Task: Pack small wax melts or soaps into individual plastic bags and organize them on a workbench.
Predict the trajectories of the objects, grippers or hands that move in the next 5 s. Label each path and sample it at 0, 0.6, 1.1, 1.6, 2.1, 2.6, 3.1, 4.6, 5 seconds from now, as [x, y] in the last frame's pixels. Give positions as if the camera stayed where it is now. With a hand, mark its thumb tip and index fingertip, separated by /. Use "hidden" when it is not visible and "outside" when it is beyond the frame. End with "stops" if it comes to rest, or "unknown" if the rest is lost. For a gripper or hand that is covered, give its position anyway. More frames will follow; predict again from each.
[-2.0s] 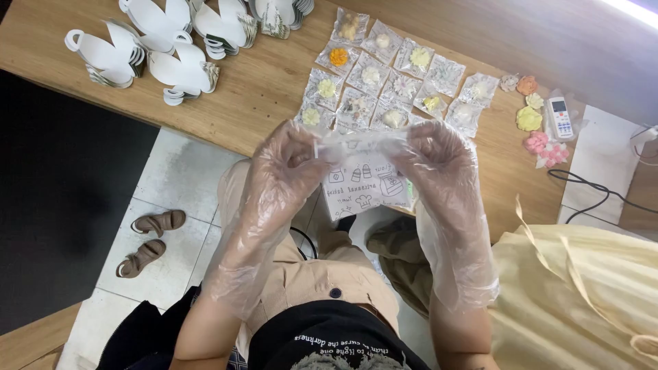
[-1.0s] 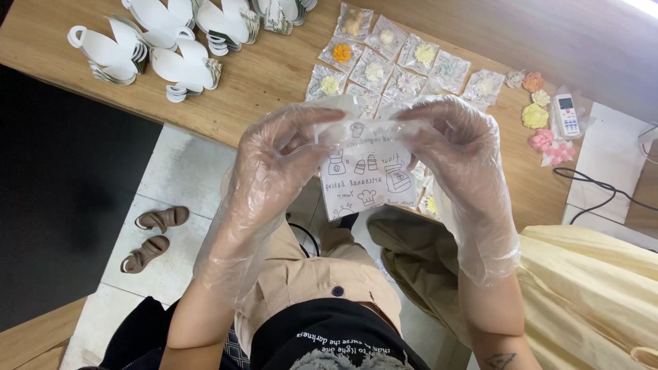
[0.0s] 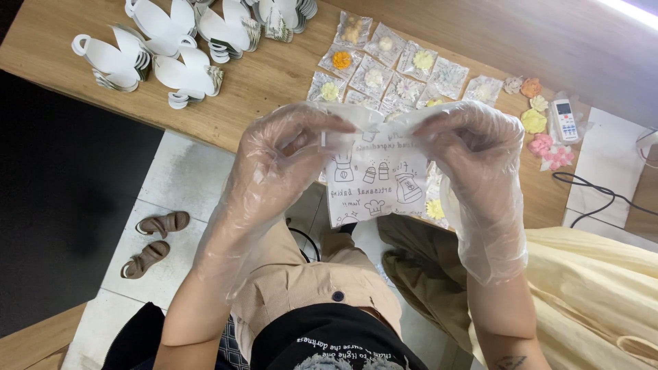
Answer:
printed plastic bag with brown-speckled wax melt: [374, 173] [375, 170] [372, 165] [356, 158] [348, 166] [337, 172] [359, 197] [374, 176] [370, 164]
left hand: [335, 153]/[345, 134] [320, 148]/[345, 134] [354, 147]/[341, 138] [351, 146]/[345, 101] [340, 149]/[335, 109] [347, 157]/[337, 136] [300, 191]/[257, 175] [349, 161]/[324, 172] [331, 154]/[331, 164]
right hand: [420, 137]/[423, 133] [424, 130]/[421, 128] [421, 132]/[418, 129] [384, 169]/[380, 130] [372, 151]/[381, 150] [362, 159]/[348, 155] [389, 176]/[371, 152] [409, 155]/[402, 135] [414, 143]/[404, 127]

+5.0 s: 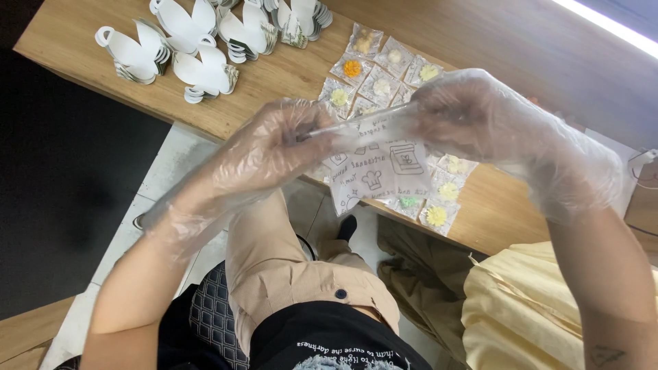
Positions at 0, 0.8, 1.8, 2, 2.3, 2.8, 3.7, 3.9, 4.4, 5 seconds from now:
printed plastic bag with brown-speckled wax melt: [374, 161] [360, 192] [360, 166] [343, 121] [352, 141] [311, 156] [312, 162] [311, 163] [314, 176] [314, 176]
left hand: [339, 146]/[338, 158] [358, 177]/[333, 186] [336, 164]/[329, 149] [325, 125]/[320, 113] [326, 152]/[347, 140] [290, 160]/[310, 153] [305, 149]/[299, 157] [306, 150]/[302, 151] [290, 156]/[284, 151] [281, 149]/[275, 141]
right hand: [416, 145]/[407, 131] [362, 163]/[373, 177] [395, 152]/[391, 149] [373, 137]/[384, 145] [362, 176]/[341, 155] [380, 160]/[383, 161] [404, 232]/[400, 235] [404, 234]/[403, 237] [405, 238]/[402, 240] [452, 195]/[449, 187]

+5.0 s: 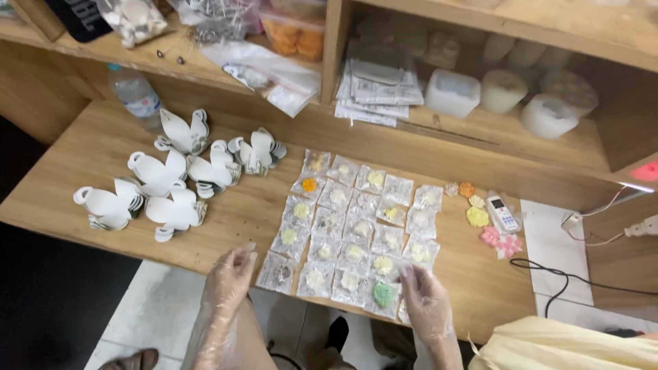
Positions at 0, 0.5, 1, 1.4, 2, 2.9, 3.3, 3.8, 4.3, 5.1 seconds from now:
printed plastic bag: hidden hidden hidden hidden [376, 104] hidden hidden [330, 292] [317, 277] [286, 276]
shallow gray dish: [377, 71] [377, 71] [388, 73] [389, 69] [400, 54] [403, 92] [403, 92] [403, 92] hidden hidden
left hand: [250, 252]/[244, 245] [360, 150]/[362, 130] [373, 100]/[365, 86] [370, 106]/[359, 93] [389, 89]/[364, 82] [329, 234]/[339, 202] [311, 280]/[322, 247] [284, 300]/[291, 274] [273, 268]/[272, 253] [292, 282]/[288, 266]
right hand: [404, 274]/[401, 268] [415, 84]/[413, 48] [424, 98]/[410, 60] [421, 101]/[408, 65] [433, 72]/[428, 32] [423, 113]/[416, 76] [402, 177]/[406, 163] [404, 274]/[359, 248] [345, 272]/[346, 258] [336, 266]/[338, 241]

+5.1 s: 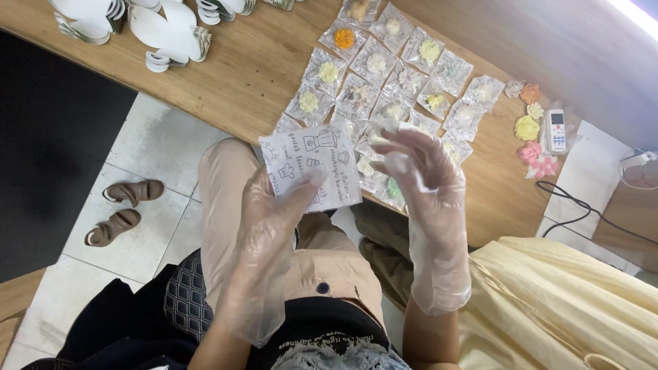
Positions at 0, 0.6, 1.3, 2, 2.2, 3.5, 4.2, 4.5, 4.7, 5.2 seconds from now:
printed plastic bag: [311, 168] [317, 153] [316, 168] [328, 180] [342, 147] [342, 133] [367, 156] [379, 156] [363, 162] [358, 158]
left hand: [318, 178]/[314, 155] [322, 171]/[316, 156] [315, 176]/[315, 169] [326, 173]/[327, 156] [345, 176]/[273, 116] [347, 140]/[312, 96] [355, 166]/[344, 122] [333, 147]/[332, 141] [334, 128]/[361, 143] [334, 130]/[349, 132]
right hand: [382, 171]/[392, 136] [346, 168]/[351, 143] [373, 161]/[371, 148] [366, 186]/[359, 151] [366, 164]/[375, 152] [345, 181]/[341, 157] [391, 152]/[396, 144] [401, 155]/[408, 148] [385, 165]/[386, 155] [362, 173]/[397, 131]

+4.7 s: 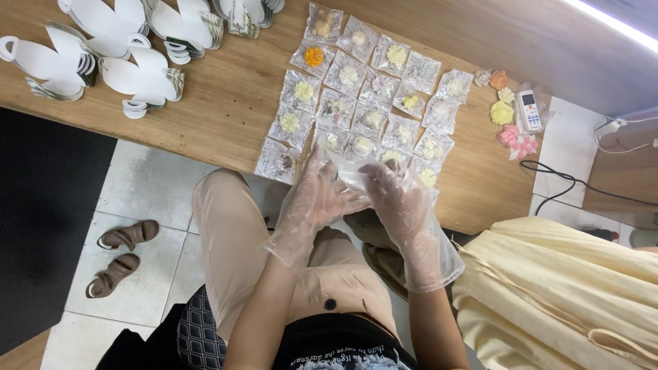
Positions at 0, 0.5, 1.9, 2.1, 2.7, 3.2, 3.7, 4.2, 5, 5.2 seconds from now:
printed plastic bag: [347, 177] [343, 173] hidden [249, 221] [299, 181] [288, 174] [310, 134] [311, 142] stops
off-white flower wax melt: [482, 77] [482, 77] hidden hidden hidden [487, 95] [414, 148] [346, 178] [337, 170] [337, 170]
left hand: [315, 147]/[344, 156] [315, 149]/[331, 148] unknown
right hand: [369, 178]/[368, 168] [348, 187]/[376, 143] [485, 78]/[509, 65] [481, 81]/[497, 77] [489, 84]/[494, 88] [498, 94]/[498, 100] [434, 146]/[421, 137] [354, 178]/[359, 181] stops

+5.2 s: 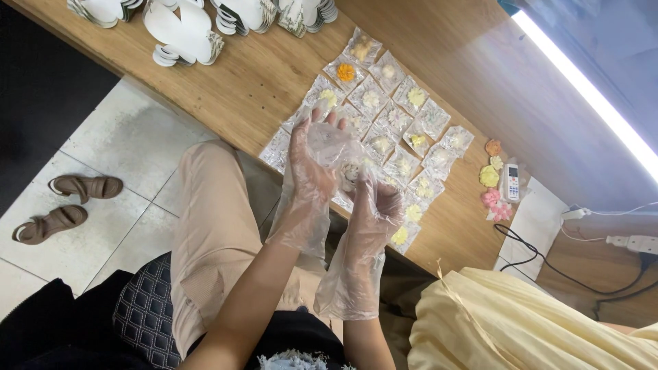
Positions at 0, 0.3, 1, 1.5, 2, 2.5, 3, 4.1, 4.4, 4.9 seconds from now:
printed plastic bag: [332, 145] [333, 146] [333, 148] [338, 149] [342, 149] [342, 154] [347, 156] [414, 156] [418, 155] [404, 154]
off-white flower wax melt: [352, 173] [352, 170] [345, 166] [349, 162] [345, 159] [339, 158] [342, 161] hidden hidden hidden
left hand: [302, 122]/[317, 109] [305, 122]/[320, 107] [305, 124]/[323, 105] [310, 128]/[327, 112] [313, 126]/[331, 115] [319, 131]/[338, 133] [324, 134]/[337, 136] [368, 163]/[382, 133] [397, 186]/[399, 146] [380, 173]/[374, 152]
right hand: [366, 179]/[368, 185] [366, 180]/[371, 180] [344, 190]/[360, 178] [352, 181]/[365, 174] [345, 183]/[365, 169] [367, 175]/[389, 159] [371, 161]/[376, 150] [456, 123]/[457, 126] [500, 125]/[486, 120] [423, 181]/[434, 166]

